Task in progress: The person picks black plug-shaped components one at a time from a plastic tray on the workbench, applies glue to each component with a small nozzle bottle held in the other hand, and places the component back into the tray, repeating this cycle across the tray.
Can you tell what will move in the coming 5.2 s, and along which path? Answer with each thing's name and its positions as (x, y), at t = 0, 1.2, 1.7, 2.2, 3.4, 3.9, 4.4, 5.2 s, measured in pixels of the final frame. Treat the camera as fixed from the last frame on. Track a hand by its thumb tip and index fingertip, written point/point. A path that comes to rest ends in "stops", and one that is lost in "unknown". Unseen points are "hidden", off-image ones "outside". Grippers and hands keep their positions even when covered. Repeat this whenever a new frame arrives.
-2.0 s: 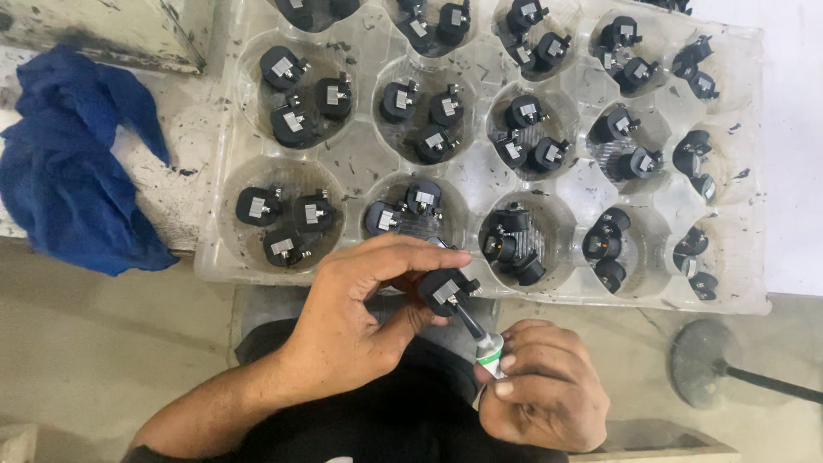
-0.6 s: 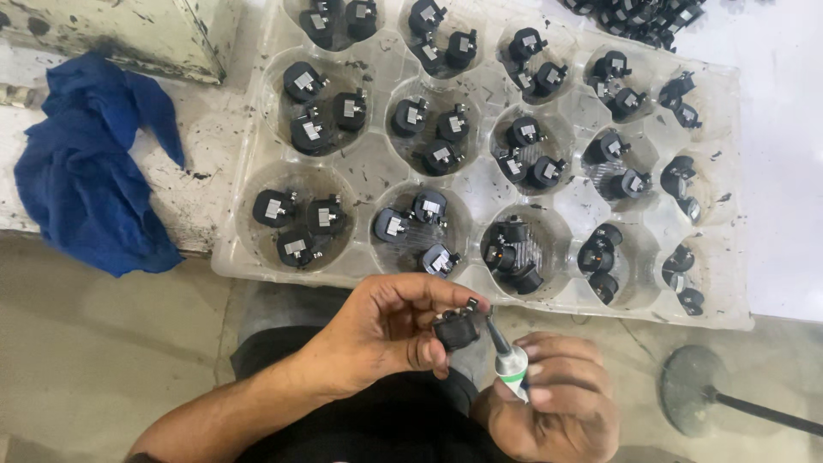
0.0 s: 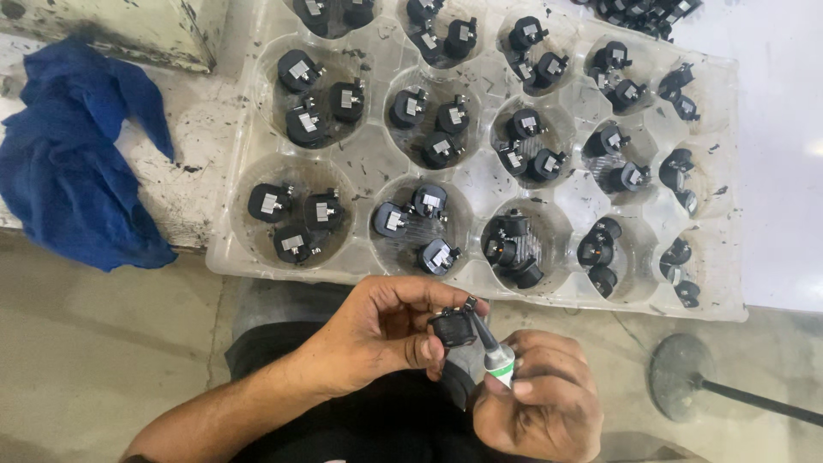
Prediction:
glue tube with nozzle: (499, 361) (582, 427) (583, 419) (585, 398) (569, 380) (576, 384) (590, 370) (576, 370)
black plug-shaped component: (454, 328) (619, 208) (599, 187) (608, 181) stops
black plug-shaped component: (512, 225) (512, 225) (512, 225) (512, 225) (512, 225) (512, 225) (512, 225) (523, 302)
left hand: (440, 350)/(476, 307) (614, 231)/(612, 190) (589, 196)/(581, 159) (596, 225)/(596, 183) (519, 252)/(530, 253) unknown
right hand: (497, 355)/(533, 378) (587, 446)/(624, 459) (585, 435)/(616, 449) (591, 408)/(620, 423) (571, 387)/(598, 402) (580, 390)/(604, 405) (592, 378)/(611, 396) (580, 386)/(597, 388)

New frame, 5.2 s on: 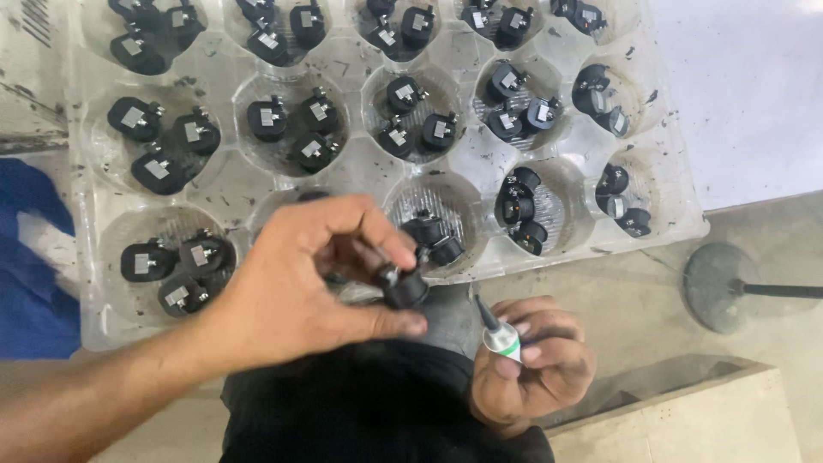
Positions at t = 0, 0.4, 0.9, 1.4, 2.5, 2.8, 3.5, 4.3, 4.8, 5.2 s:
glue tube with nozzle: (500, 338) (430, 351) (398, 351) (398, 352) (412, 358) (407, 361) (400, 359) (531, 375) (540, 343) (542, 332)
black plug-shaped component: (404, 286) (323, 312) (292, 323) (309, 324) (311, 333) (331, 340) (327, 342) (453, 213) (456, 200) hidden
left hand: (406, 325)/(400, 269) (351, 328)/(328, 276) (311, 334)/(295, 285) (310, 344)/(317, 286) (325, 362)/(327, 291) (331, 366)/(350, 302) (312, 365)/(352, 316) (452, 239)/(451, 192) (439, 203)/(450, 185) (425, 212)/(443, 197)
right hand: (502, 356)/(531, 350) (435, 372)/(470, 348) (403, 352)/(424, 355) (403, 349)/(419, 352) (405, 361)/(438, 365) (410, 353)/(439, 360) (401, 353)/(425, 360) (537, 395)/(572, 386) (554, 358)/(582, 355) (553, 341)/(580, 341)

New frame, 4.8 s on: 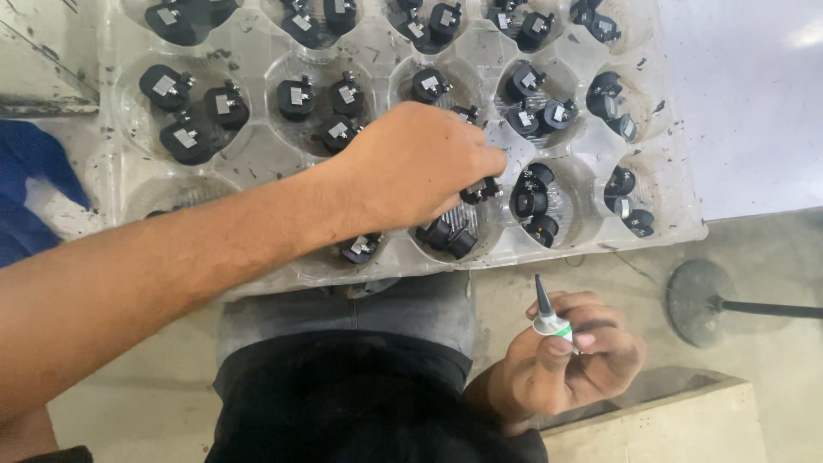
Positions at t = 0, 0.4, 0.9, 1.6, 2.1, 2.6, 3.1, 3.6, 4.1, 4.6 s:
glue tube with nozzle: (552, 325) (552, 316) (559, 300) (479, 311) (434, 332) (425, 326) (424, 331) (435, 341) (432, 345) (427, 351)
black plug-shaped component: (477, 188) hidden hidden (457, 179) stops
black plug-shaped component: (436, 233) hidden hidden (350, 286) (352, 273) (356, 272) (352, 267) (354, 285) (372, 309) (367, 312)
left hand: (459, 190)/(472, 173) (445, 199)/(463, 185) (431, 229)/(443, 207) (365, 304)/(331, 277) (348, 294)/(358, 237) (339, 297)/(359, 236) (340, 293)/(357, 232) (354, 311)/(362, 252) (365, 342)/(385, 283) (353, 336)/(384, 287)
right hand: (566, 337)/(589, 338) (565, 323)/(587, 326) (559, 300)/(588, 313) (465, 307)/(490, 293) (424, 321)/(436, 314) (419, 321)/(425, 309) (421, 323)/(426, 313) (428, 330)/(445, 318) (426, 335)/(439, 325) (422, 339)/(434, 334)

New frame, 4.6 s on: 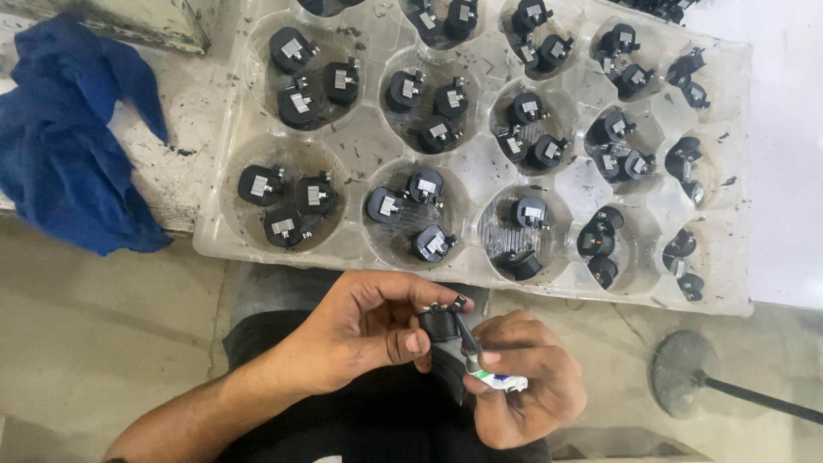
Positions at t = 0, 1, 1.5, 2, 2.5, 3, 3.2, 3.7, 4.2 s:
glue tube with nozzle: (484, 372) (621, 412) (636, 409) (630, 412) (546, 392) (491, 366) (488, 359) (489, 363) (487, 369)
black plug-shaped component: (440, 323) (503, 238) (501, 235) (498, 233) stops
black plug-shaped component: (519, 265) (519, 265) (542, 276) (570, 289) (447, 318) (450, 293) stops
left hand: (425, 343)/(455, 302) (490, 250)/(482, 220) (549, 284)/(553, 279) (532, 305)/(568, 284) (470, 344)/(461, 281) (435, 310)/(462, 266) (430, 306)/(464, 264) stops
right hand: (477, 359)/(496, 358) (626, 424)/(646, 404) (645, 422)/(658, 405) (629, 425)/(651, 411) (530, 382)/(556, 378) (481, 357)/(500, 353) (476, 350)/(494, 347) (476, 356)/(492, 351) (475, 361)/(493, 355)

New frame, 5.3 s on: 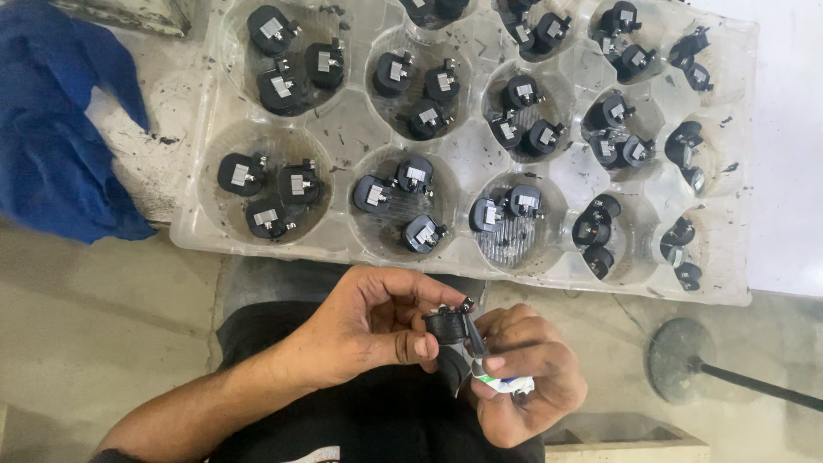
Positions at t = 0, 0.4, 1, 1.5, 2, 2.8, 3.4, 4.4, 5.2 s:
glue tube with nozzle: (491, 378) (488, 382) (608, 415) (613, 413) (608, 411) (560, 391) (484, 376) (473, 386) (486, 389)
black plug-shaped component: (447, 324) (442, 328) (522, 260) stops
black plug-shaped component: (606, 207) (606, 207) (606, 207) (606, 207) (577, 241) (505, 325) (433, 300) (425, 304) (434, 333)
left hand: (433, 349)/(459, 303) (428, 345)/(458, 308) (499, 276)/(534, 244) (537, 269)/(559, 249) (570, 223)/(583, 229) (495, 344)/(529, 299) (412, 311)/(444, 268) (414, 320)/(440, 276) (422, 352)/(453, 308)
right hand: (479, 366)/(498, 362) (480, 373)/(494, 366) (615, 428)/(624, 406) (619, 423)/(630, 407) (610, 418)/(622, 405) (547, 391)/(560, 373) (469, 377)/(476, 372) (463, 385)/(466, 378) (465, 366)/(479, 376)

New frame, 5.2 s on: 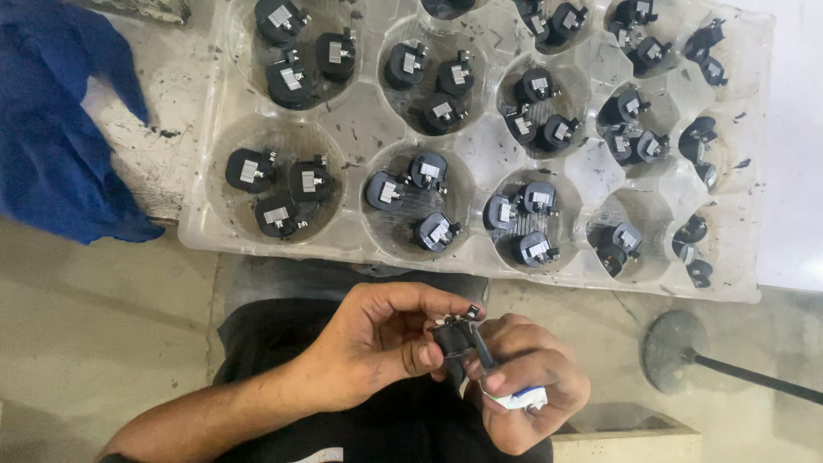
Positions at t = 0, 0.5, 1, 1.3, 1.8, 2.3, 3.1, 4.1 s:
glue tube with nozzle: (505, 392) (502, 384) (546, 403) (656, 439) (646, 443) (638, 425) (607, 407) (504, 384)
black plug-shaped component: (454, 337) (446, 332) (461, 359) (558, 323) hidden hidden (610, 215) (610, 215)
black plug-shaped component: (626, 238) (626, 238) (626, 238) (626, 238) (626, 238) (629, 263) (638, 336) (464, 307)
left hand: (441, 356)/(471, 310) (431, 343)/(464, 311) (453, 382)/(482, 332) (520, 331)/(566, 299) (588, 217)/(601, 212) (619, 246)/(612, 247) (572, 354)/(622, 316) (434, 315)/(478, 275)
right hand: (482, 368)/(498, 380) (484, 375)/(492, 376) (532, 407)/(545, 401) outside/(670, 437) (653, 456)/(658, 433) (648, 437)/(646, 412) (593, 403)/(605, 394) (497, 378)/(493, 376)

